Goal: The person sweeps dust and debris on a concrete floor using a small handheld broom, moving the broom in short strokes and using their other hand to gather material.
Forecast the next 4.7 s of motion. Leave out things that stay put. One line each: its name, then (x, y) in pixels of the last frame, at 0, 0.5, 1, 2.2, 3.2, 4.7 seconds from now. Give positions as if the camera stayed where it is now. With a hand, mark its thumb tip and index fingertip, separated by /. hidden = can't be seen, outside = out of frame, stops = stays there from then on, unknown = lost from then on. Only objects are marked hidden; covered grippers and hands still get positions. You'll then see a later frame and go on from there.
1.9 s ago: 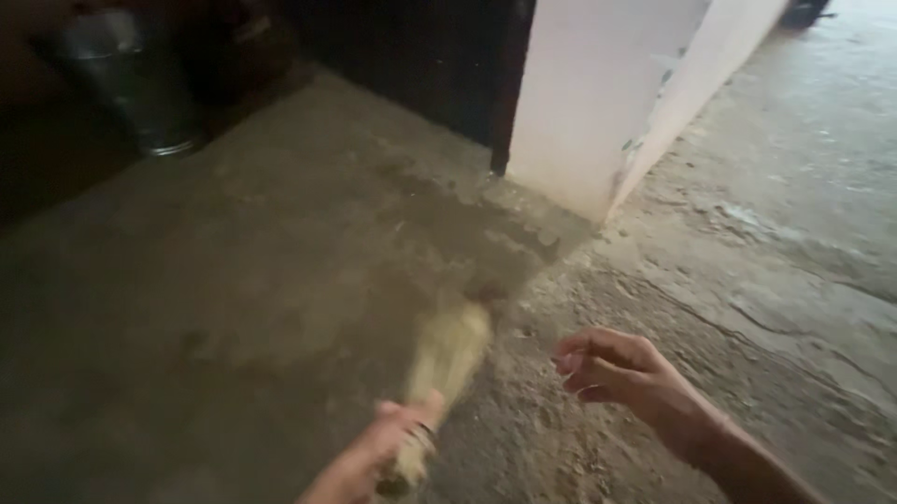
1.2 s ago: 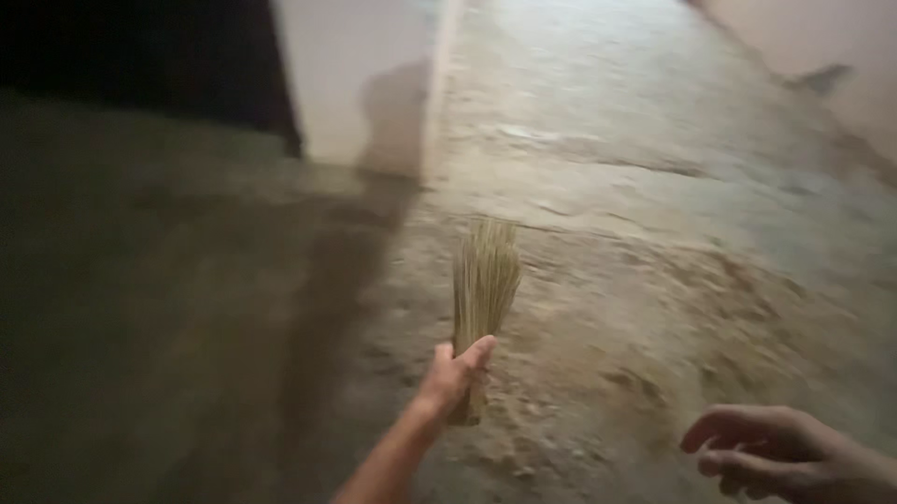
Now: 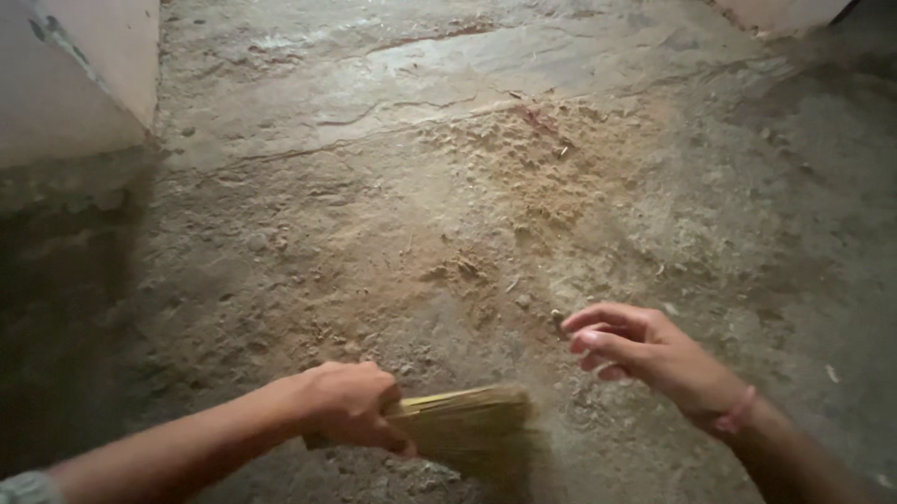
small straw hand broom: (442, 427) (396, 286) (404, 316) (505, 408) (438, 253) (544, 283)
left hand: (407, 436)/(382, 427) (381, 336)/(349, 345) (386, 345)/(349, 356) (472, 429)/(430, 431) (431, 295)/(397, 301) (532, 325)/(501, 341)
right hand: (584, 333)/(567, 331) (600, 341)/(582, 335) (618, 324)/(596, 318) (642, 312)/(618, 306) (657, 311)/(636, 303) (692, 294)/(672, 286)

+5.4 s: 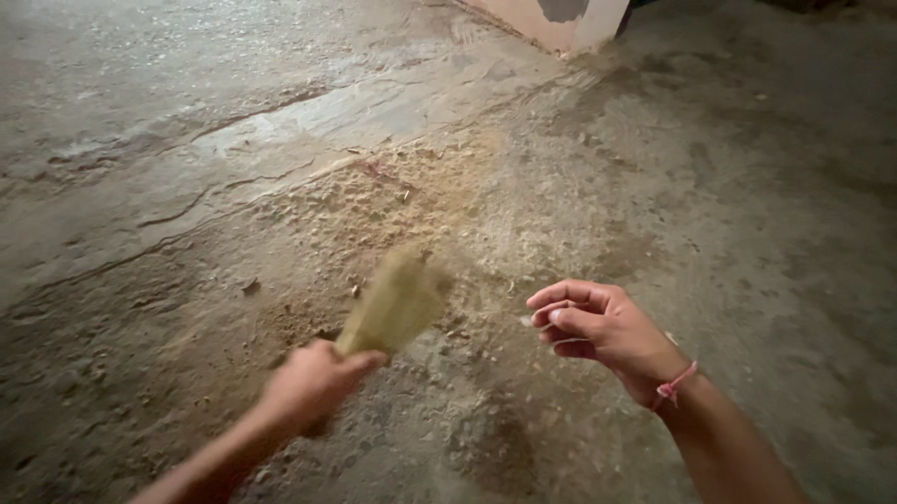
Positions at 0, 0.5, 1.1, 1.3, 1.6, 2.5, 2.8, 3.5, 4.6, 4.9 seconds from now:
small straw hand broom: (381, 319) (397, 336) (460, 339) (359, 277) (471, 341) (441, 410) (354, 298) (347, 307) (352, 386) outside
left hand: (380, 369)/(358, 390) (392, 358)/(363, 384) (447, 366)/(420, 381) (363, 305)/(341, 329) (455, 365)/(426, 377) (425, 441)/(394, 438) (349, 344)/(332, 355) (343, 350)/(324, 367) (311, 409)/(320, 415) (151, 395)/(170, 409)
right hand: (551, 314)/(532, 308) (559, 310)/(540, 305) (559, 310)/(542, 304) (567, 310)/(551, 304) (555, 309)/(539, 303) (550, 315)/(535, 309) (573, 311)/(557, 305) (553, 322)/(539, 320) (388, 434)/(387, 403) (398, 482)/(390, 468)

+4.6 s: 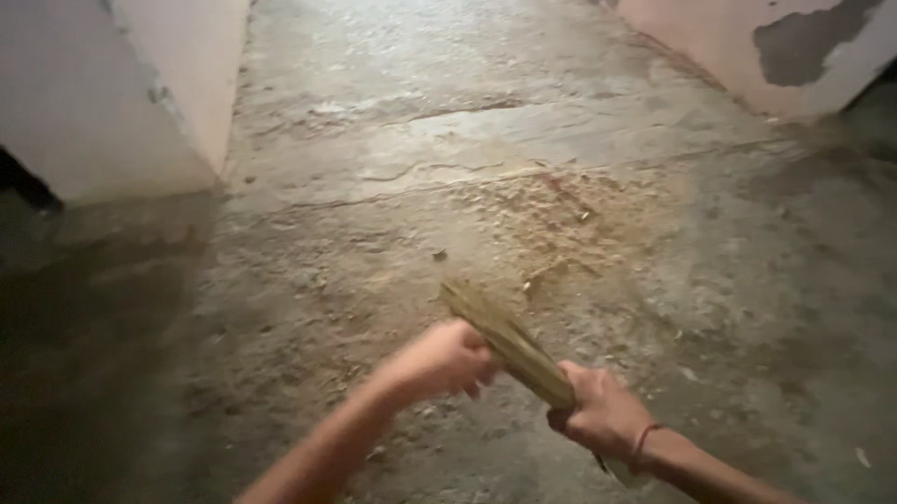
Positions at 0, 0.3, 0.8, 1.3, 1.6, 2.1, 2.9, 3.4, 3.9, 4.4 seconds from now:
small straw hand broom: (526, 361) (472, 476) (498, 324) (475, 362) (447, 372) (470, 312) (452, 318) (461, 316) (400, 450) (427, 333)
left hand: (495, 366)/(493, 375) (392, 309)/(393, 325) (345, 314)/(354, 320) (309, 316)/(325, 309) (298, 319)/(315, 308) (286, 325)/(303, 311) (279, 326)/(296, 312) (263, 326)/(286, 315) (241, 314)/(258, 304) (227, 323)/(248, 316)
right hand: (552, 413)/(551, 387) (532, 462)/(528, 446) (537, 342)/(540, 336) (519, 347)/(524, 350) (493, 389)/(495, 378) (510, 320)/(514, 311) (486, 322)/(497, 322) (493, 313)/(504, 310) (452, 410)/(449, 402) (464, 369)/(472, 342)

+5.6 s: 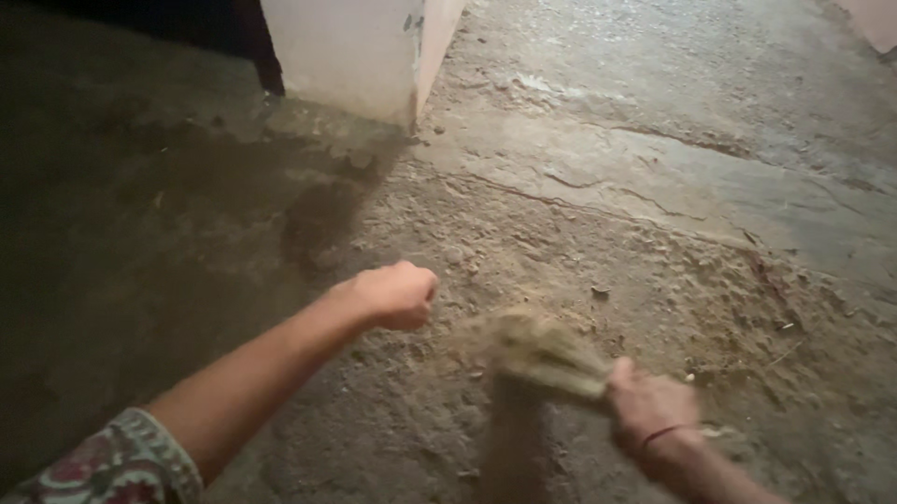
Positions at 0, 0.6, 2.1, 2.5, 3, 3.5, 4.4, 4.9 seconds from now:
small straw hand broom: (575, 374) (424, 468) (407, 456) (538, 313) (381, 405) (568, 257) (444, 262) (365, 204)
left hand: (414, 309)/(420, 306) (386, 282)/(395, 273) (339, 317)/(348, 298) (348, 321)/(355, 303) (363, 302)/(366, 290) (336, 203)/(349, 193) (446, 125)/(454, 125) (425, 80)/(437, 81)
right hand: (621, 395)/(627, 392) (501, 466)/(499, 439) (475, 443)/(487, 430) (569, 341)/(579, 334) (453, 413)/(442, 384) (559, 295)/(573, 292) (480, 223)/(471, 237) (362, 214)/(359, 228)

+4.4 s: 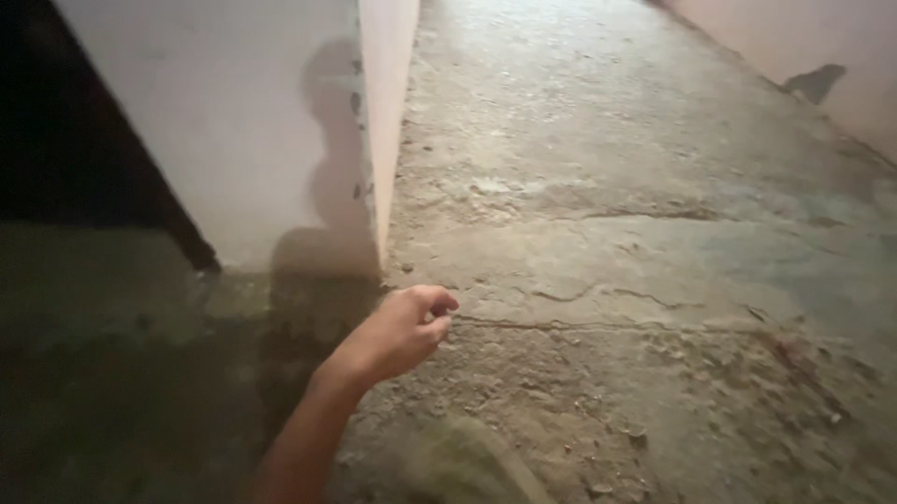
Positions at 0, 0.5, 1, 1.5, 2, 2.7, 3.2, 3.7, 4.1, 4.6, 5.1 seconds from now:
small straw hand broom: (484, 469) (367, 411) (513, 375) (455, 345) (497, 415) (632, 398) outside (673, 444) (577, 478) outside outside
left hand: (449, 318)/(454, 304) (410, 269)/(420, 258) (363, 264)/(380, 258) (338, 257)/(351, 254) (377, 293)/(390, 292) (476, 380)/(471, 385) (498, 432)/(487, 428) outside outside outside outside
right hand: (511, 407)/(502, 420) (368, 429)/(367, 442) (490, 392)/(479, 394) (481, 371)/(465, 381) (554, 436)/(555, 421) (678, 434)/(681, 414) outside outside/(649, 468) outside outside outside

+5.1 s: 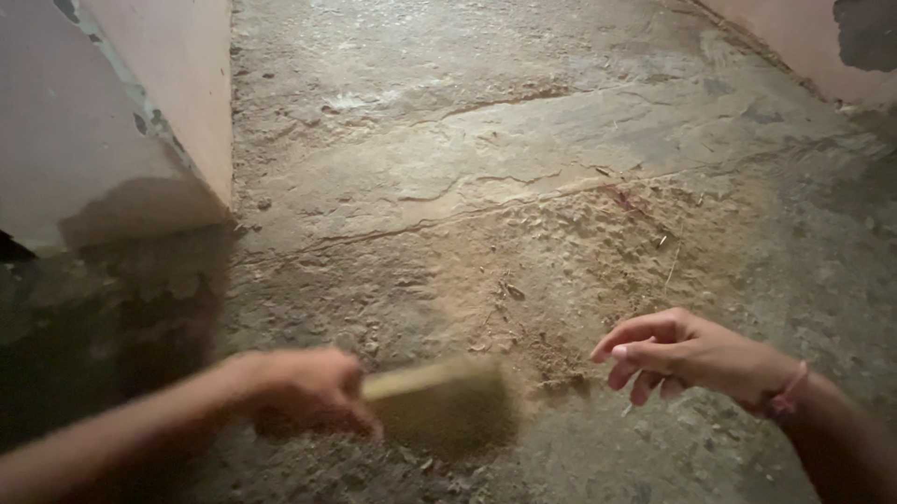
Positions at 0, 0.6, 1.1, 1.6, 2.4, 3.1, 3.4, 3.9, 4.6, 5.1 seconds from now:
small straw hand broom: (406, 403) (427, 394) (389, 312) (406, 329) (487, 369) (503, 382) (484, 391) (540, 446) (584, 398) (583, 428)
left hand: (371, 409)/(343, 404) (396, 429)/(359, 430) (383, 365)/(362, 379) (397, 372)/(372, 383) (461, 425)/(448, 428) (483, 440)/(469, 439) (465, 422)/(446, 434) (509, 474)/(483, 467) (560, 422)/(534, 420) (556, 443)/(526, 445)
right hand: (615, 349)/(595, 356) (597, 361)/(580, 366) (601, 372)/(588, 378) (619, 380)/(610, 385) (638, 388)/(627, 392) (648, 379)/(637, 382) (651, 384)/(634, 388) (651, 369)/(636, 373) (706, 332)/(698, 318) (757, 272)/(752, 262)

